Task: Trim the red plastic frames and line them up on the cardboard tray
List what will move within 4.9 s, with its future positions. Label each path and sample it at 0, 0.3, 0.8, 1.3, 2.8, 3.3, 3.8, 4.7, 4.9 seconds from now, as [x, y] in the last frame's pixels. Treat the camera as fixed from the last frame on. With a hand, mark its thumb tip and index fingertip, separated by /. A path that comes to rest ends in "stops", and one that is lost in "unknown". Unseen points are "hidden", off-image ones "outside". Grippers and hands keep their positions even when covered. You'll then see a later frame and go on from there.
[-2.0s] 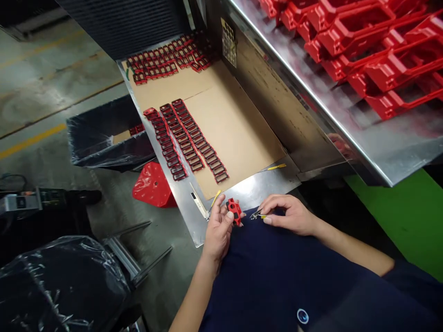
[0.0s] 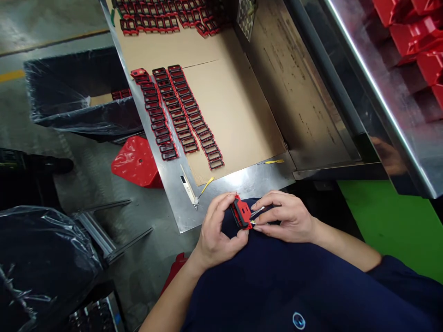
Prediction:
yellow-handled trimming cutter: [256, 218] [256, 218] [256, 218] [257, 217] [265, 188] [259, 186] [259, 186] [256, 207] [243, 206]
small red and black plastic frame: [241, 213] [241, 213] [242, 214] [243, 215] [216, 211] [187, 178] [171, 161] stops
small red and black plastic frame: [191, 148] [191, 148] [191, 148] [191, 148] [191, 148] [191, 148] [191, 148] [234, 198] [240, 205]
left hand: [240, 225]/[237, 196] [240, 225]/[237, 196] [242, 224]/[240, 195] [245, 228]/[237, 197] [223, 226]/[207, 200] [195, 177]/[181, 170] [180, 161]/[156, 157] [235, 201]/[228, 182] [246, 213]/[240, 189]
right hand: [256, 227]/[256, 225] [258, 228]/[257, 226] [258, 229]/[257, 226] [257, 230]/[254, 228] [266, 188]/[270, 188] [258, 185]/[263, 189] [257, 185]/[261, 188] [260, 214]/[257, 211] [248, 210]/[248, 210]

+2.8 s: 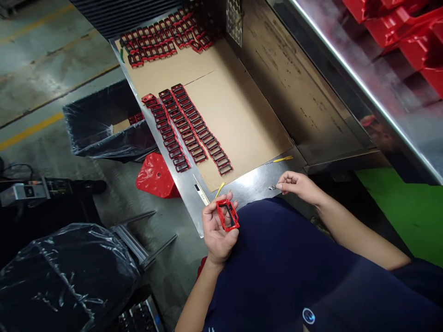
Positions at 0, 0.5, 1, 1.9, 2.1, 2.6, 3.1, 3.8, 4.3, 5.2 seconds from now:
yellow-handled trimming cutter: [276, 187] [270, 185] [270, 185] [266, 207] [254, 207] [261, 199] [269, 223] [265, 223] [265, 222] [262, 226]
small red and black plastic frame: [227, 215] [200, 186] [185, 171] [185, 175] stops
small red and black plastic frame: [201, 159] [201, 159] [201, 159] [245, 201] [250, 207] [251, 214] [254, 219] [247, 219] stops
left hand: [237, 229]/[220, 205] [207, 184]/[194, 179] [193, 170]/[172, 170] [246, 203]/[238, 186] [258, 214]/[250, 191] [257, 225]/[246, 196] [262, 232]/[250, 201] [260, 235]/[241, 202] [261, 236]/[241, 201] [259, 239]/[240, 203]
right hand: [276, 187]/[281, 186] [269, 185]/[274, 187] [268, 184]/[273, 187] [271, 214]/[268, 211] [258, 211]/[259, 211] [267, 206]/[265, 203] [272, 235]/[270, 231] [269, 235]/[267, 230] [269, 234]/[266, 230] [264, 232]/[268, 234]

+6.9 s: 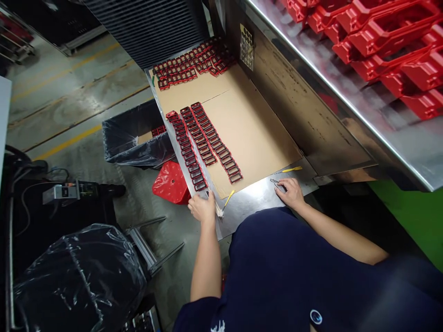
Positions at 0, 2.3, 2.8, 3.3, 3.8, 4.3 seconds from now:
small red and black plastic frame: [203, 195] hidden hidden [197, 187] hidden hidden
left hand: [210, 191]/[198, 194] outside outside outside [325, 233]/[327, 229] unknown

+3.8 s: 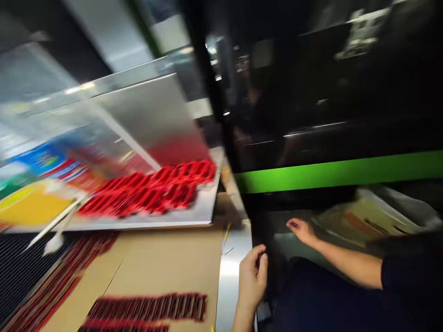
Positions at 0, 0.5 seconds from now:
green sliding machine door with window: [339, 101] [374, 56]
right hand: [290, 221]/[290, 225] outside

